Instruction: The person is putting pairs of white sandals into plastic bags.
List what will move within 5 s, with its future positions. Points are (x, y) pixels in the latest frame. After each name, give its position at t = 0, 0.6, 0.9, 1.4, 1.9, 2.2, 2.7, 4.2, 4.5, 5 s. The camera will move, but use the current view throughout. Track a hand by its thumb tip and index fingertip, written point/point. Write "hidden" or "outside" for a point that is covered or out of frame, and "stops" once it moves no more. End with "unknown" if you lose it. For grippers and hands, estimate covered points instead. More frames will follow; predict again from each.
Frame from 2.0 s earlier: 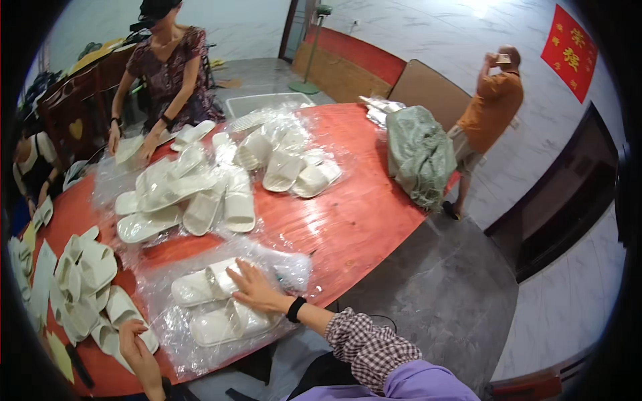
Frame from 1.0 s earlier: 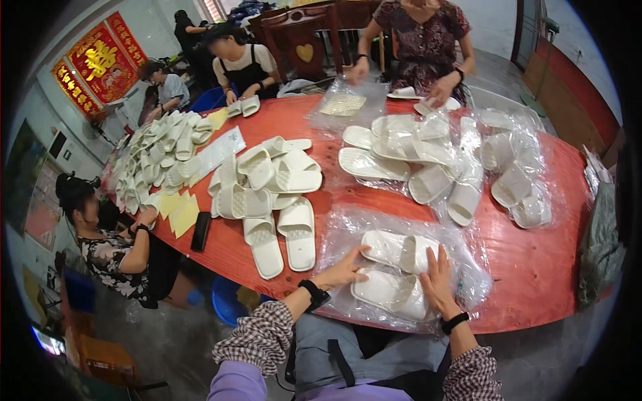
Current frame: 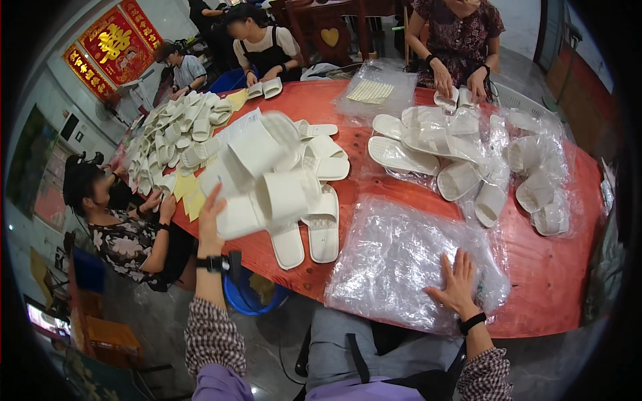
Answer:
pair of white sandals: (530, 174) (530, 174) (530, 174) (530, 174) (530, 174) (530, 174) (528, 175) (417, 276) stops
clear plastic bag: (532, 170) (532, 170) (532, 170) (532, 170) (532, 170) (532, 170) (530, 171) (420, 282) (414, 278) (411, 269)
left hand: (227, 203)/(225, 184) (436, 343)/(460, 320) (374, 274)/(379, 249) (388, 269)/(381, 239) (403, 284)/(412, 258) (402, 288)/(410, 259) (400, 295)/(406, 267) (389, 285)/(392, 264) (360, 224)/(370, 224) (362, 221)/(368, 214)
right hand: (427, 292)/(446, 255) (423, 289)/(441, 253) (422, 288)/(441, 253) (419, 287)/(438, 252) (423, 286)/(440, 252) (519, 220)/(521, 211) (527, 195)/(541, 172) (461, 263)/(462, 242) (453, 260)/(463, 241) (467, 261)/(467, 239)

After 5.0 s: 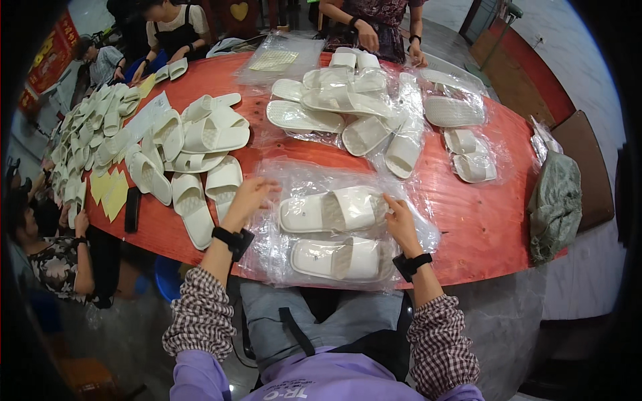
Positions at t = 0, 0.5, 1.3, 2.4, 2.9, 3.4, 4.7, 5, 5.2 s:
pair of white sandals: (336, 233) (333, 227) (337, 229) (161, 140) (168, 135) stops
pair of white sandals: (469, 154) (469, 154) (469, 154) (469, 154) (469, 154) (469, 154) (470, 161) (466, 159) (480, 164)
clear plastic bag: (329, 231) (328, 228) (331, 228) (319, 219) (327, 221) (334, 224) (320, 225) stops
left hand: (268, 188)/(275, 180) (270, 235)/(279, 227) (301, 222)/(296, 208) (159, 172)/(158, 165) (348, 234)/(355, 205) (301, 206)/(298, 181) (335, 259)/(338, 228) (339, 256)/(341, 222) (340, 251)/(334, 216)
right hand: (389, 215)/(385, 194) (383, 224)/(395, 198) (372, 238)/(384, 210) (353, 254)/(370, 216) (348, 255)/(367, 217) (353, 257)/(372, 220) (468, 178)/(480, 155) (481, 165)/(493, 144) (496, 162)/(495, 124)

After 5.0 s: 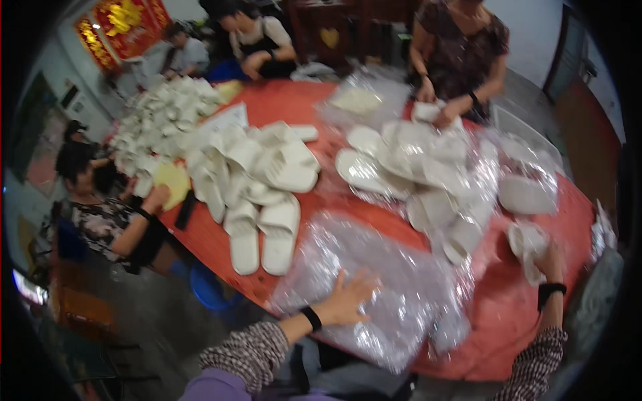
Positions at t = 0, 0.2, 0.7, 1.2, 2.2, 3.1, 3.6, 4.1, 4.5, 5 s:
pair of white sandals: (530, 249) (538, 267) (405, 315) (393, 296) (361, 293) (371, 285) (367, 286) (361, 283) (360, 281) (338, 264)
clear plastic bag: (532, 249) (536, 267) (397, 316) (387, 302) (369, 292) (371, 286) (367, 285) stops
left hand: (370, 318)/(384, 288) (372, 315)/(380, 280) (355, 264)/(370, 262) (351, 275)/(358, 241) (321, 256)/(325, 242) (317, 256)/(322, 237) (319, 283)/(316, 269) (333, 263)/(333, 255) (328, 285)/(343, 251) (305, 266)/(312, 241)
right hand: (541, 260)/(560, 238) (553, 270)/(566, 227) (469, 312)/(431, 313) (449, 309)/(461, 290) (443, 282)/(448, 271) (453, 261)/(461, 250) (397, 309)/(422, 284) (381, 313)/(406, 282) unknown

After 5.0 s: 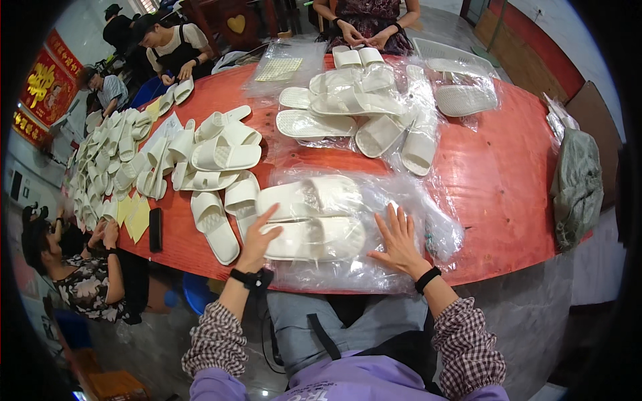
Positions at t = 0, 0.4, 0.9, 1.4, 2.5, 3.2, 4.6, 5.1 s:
pair of white sandals: (311, 219) (197, 217) (366, 227) (342, 231) stops
left hand: (282, 233)/(279, 208) (174, 253)/(163, 232) (335, 267)/(320, 245) (337, 281)/(328, 260) (305, 286)/(306, 271) (303, 284)/(305, 271) (330, 281)/(335, 270) (327, 286)/(330, 275)
right hand: (368, 254)/(378, 215) (365, 259)/(372, 219) (366, 255)/(367, 222) (390, 241)/(388, 222) (446, 381)/(459, 384) (446, 374)/(458, 379) (456, 264)/(454, 257) (455, 254)/(455, 252)

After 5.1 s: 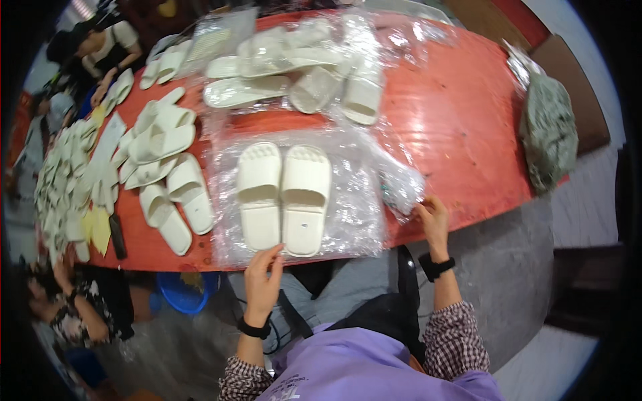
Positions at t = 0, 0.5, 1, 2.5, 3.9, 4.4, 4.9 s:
left hand: (280, 259)/(281, 247) (303, 227)/(294, 201) (306, 215)/(291, 194) (273, 256)/(269, 255) (289, 208)/(274, 186) (295, 209)/(283, 193) (263, 180)/(261, 164)
right hand: (418, 204)/(418, 202) (485, 220)/(482, 212) (585, 246)/(587, 235) (297, 228)/(303, 195) (268, 152)/(264, 126) (250, 156)/(255, 152) (276, 159)/(279, 157)

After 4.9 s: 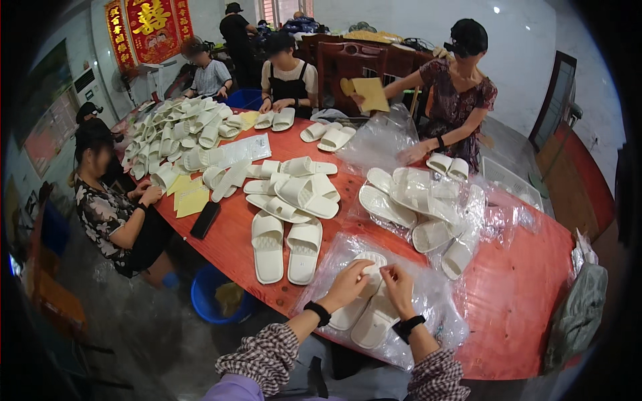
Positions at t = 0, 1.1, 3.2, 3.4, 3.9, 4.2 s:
left hand: (367, 279)/(372, 267) (383, 269)/(386, 268) (380, 274)/(382, 275) stops
right hand: (384, 271)/(385, 270) (392, 271)/(396, 259) (390, 273)/(389, 271) (389, 273)/(389, 271) (387, 276)/(389, 276) (384, 277)/(386, 278)

